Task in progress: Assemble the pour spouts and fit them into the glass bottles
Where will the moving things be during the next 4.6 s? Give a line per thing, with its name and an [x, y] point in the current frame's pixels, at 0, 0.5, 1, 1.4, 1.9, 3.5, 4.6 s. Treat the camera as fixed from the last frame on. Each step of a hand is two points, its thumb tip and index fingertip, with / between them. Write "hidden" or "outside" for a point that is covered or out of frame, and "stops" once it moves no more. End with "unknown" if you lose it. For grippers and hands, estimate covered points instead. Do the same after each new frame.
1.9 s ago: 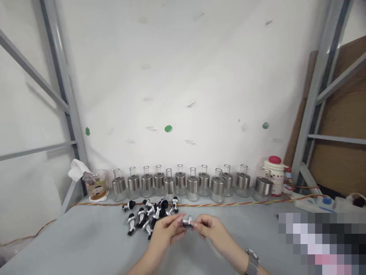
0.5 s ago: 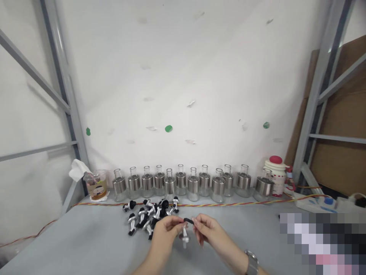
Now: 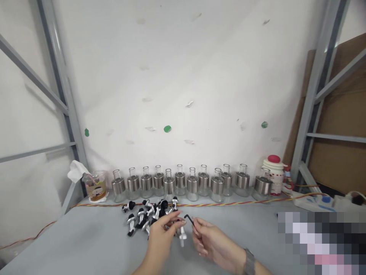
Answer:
silver pour spout with black lever: [182, 234] [186, 232] [187, 231] [189, 231] stops
left hand: [182, 221]/[181, 212] [184, 227]/[185, 212] [186, 230]/[187, 214] [191, 235]/[191, 223] [189, 229]/[189, 227] [186, 222]/[185, 230] [187, 220]/[189, 238]
right hand: [193, 219]/[198, 233] [192, 224]/[194, 236] [193, 225]/[196, 236] [196, 223]/[198, 232] [194, 223]/[197, 234] [190, 222]/[184, 233] [191, 221]/[188, 228]

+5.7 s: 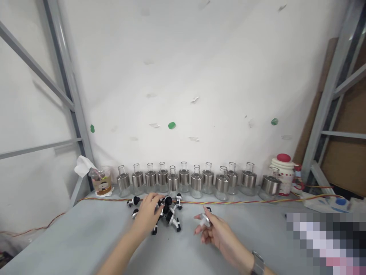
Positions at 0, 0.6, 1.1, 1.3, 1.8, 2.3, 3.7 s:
silver pour spout with black lever: [206, 219] [205, 219] [198, 218] [193, 220] [193, 223] [192, 225] [191, 226]
black rubber stopper: [168, 201] [167, 202] [182, 216] [183, 215] [187, 219] stops
left hand: [161, 206]/[165, 200] [166, 207]/[166, 205] [180, 205]/[180, 217] [182, 209]/[182, 218] [183, 212]/[181, 221] [188, 216]/[185, 224] [186, 225]/[190, 216]
right hand: [205, 206]/[198, 218] [203, 212]/[202, 221] [202, 215]/[201, 214] [197, 223]/[197, 222] [199, 228]/[194, 232] [196, 231]/[192, 234] [196, 223]/[194, 231]

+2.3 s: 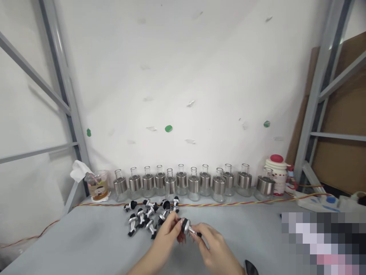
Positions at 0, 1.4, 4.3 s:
left hand: [185, 218]/[183, 228] [184, 228]/[187, 219] unknown
right hand: [194, 234]/[190, 237] [193, 226]/[191, 234] unknown

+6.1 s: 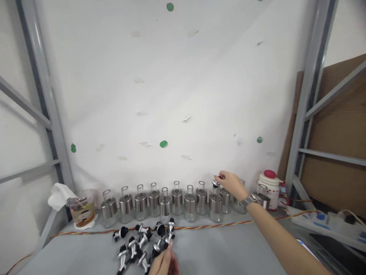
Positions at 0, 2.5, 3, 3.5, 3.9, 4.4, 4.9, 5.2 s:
silver and black pour spout: hidden hidden hidden hidden [170, 231] [190, 189] [192, 182] [189, 183]
right hand: [217, 176]/[221, 182] [212, 192]/[211, 184] [212, 192]/[211, 184] [204, 221]/[196, 210] [172, 237]/[169, 237] [194, 192]/[193, 190] [193, 177]/[190, 177] [188, 185]/[183, 181]

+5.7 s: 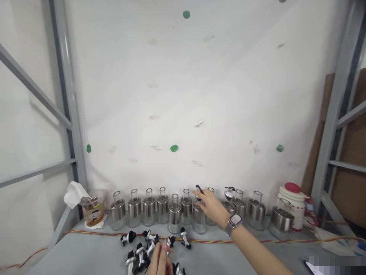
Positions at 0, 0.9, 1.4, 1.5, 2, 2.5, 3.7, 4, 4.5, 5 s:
silver and black pour spout: [185, 238] [184, 236] [189, 238] [189, 237] [217, 192] [211, 185] [210, 192] [212, 193] [207, 191] [207, 191]
right hand: [198, 203]/[192, 190] [187, 242]/[185, 236] [196, 245]/[190, 242] [197, 242]/[192, 241] [221, 188]/[219, 189] [211, 178]/[211, 182] [209, 199]/[207, 192] [212, 198]/[207, 194] [218, 211]/[212, 198] outside/[181, 268]

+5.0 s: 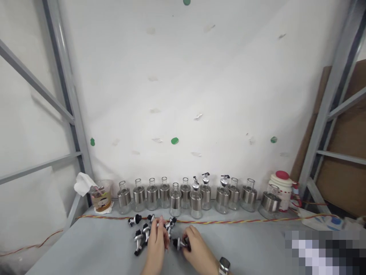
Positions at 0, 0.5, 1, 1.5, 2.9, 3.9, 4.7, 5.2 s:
silver and black pour spout: [181, 244] [178, 183] stops
silver and black pour spout: hidden [173, 246] [173, 246] [173, 246] [173, 246] hidden [254, 176] [251, 175]
left hand: [162, 219]/[166, 223] [163, 219]/[167, 225] [176, 229]/[176, 233] [172, 226]/[174, 229] [172, 226]/[174, 228] [168, 224]/[170, 225] [170, 225]/[171, 224] [171, 225]/[172, 225]
right hand: [187, 246]/[182, 241] [183, 180]/[178, 180] [180, 177]/[177, 179] [177, 189]/[166, 177] [174, 190]/[167, 184] unknown

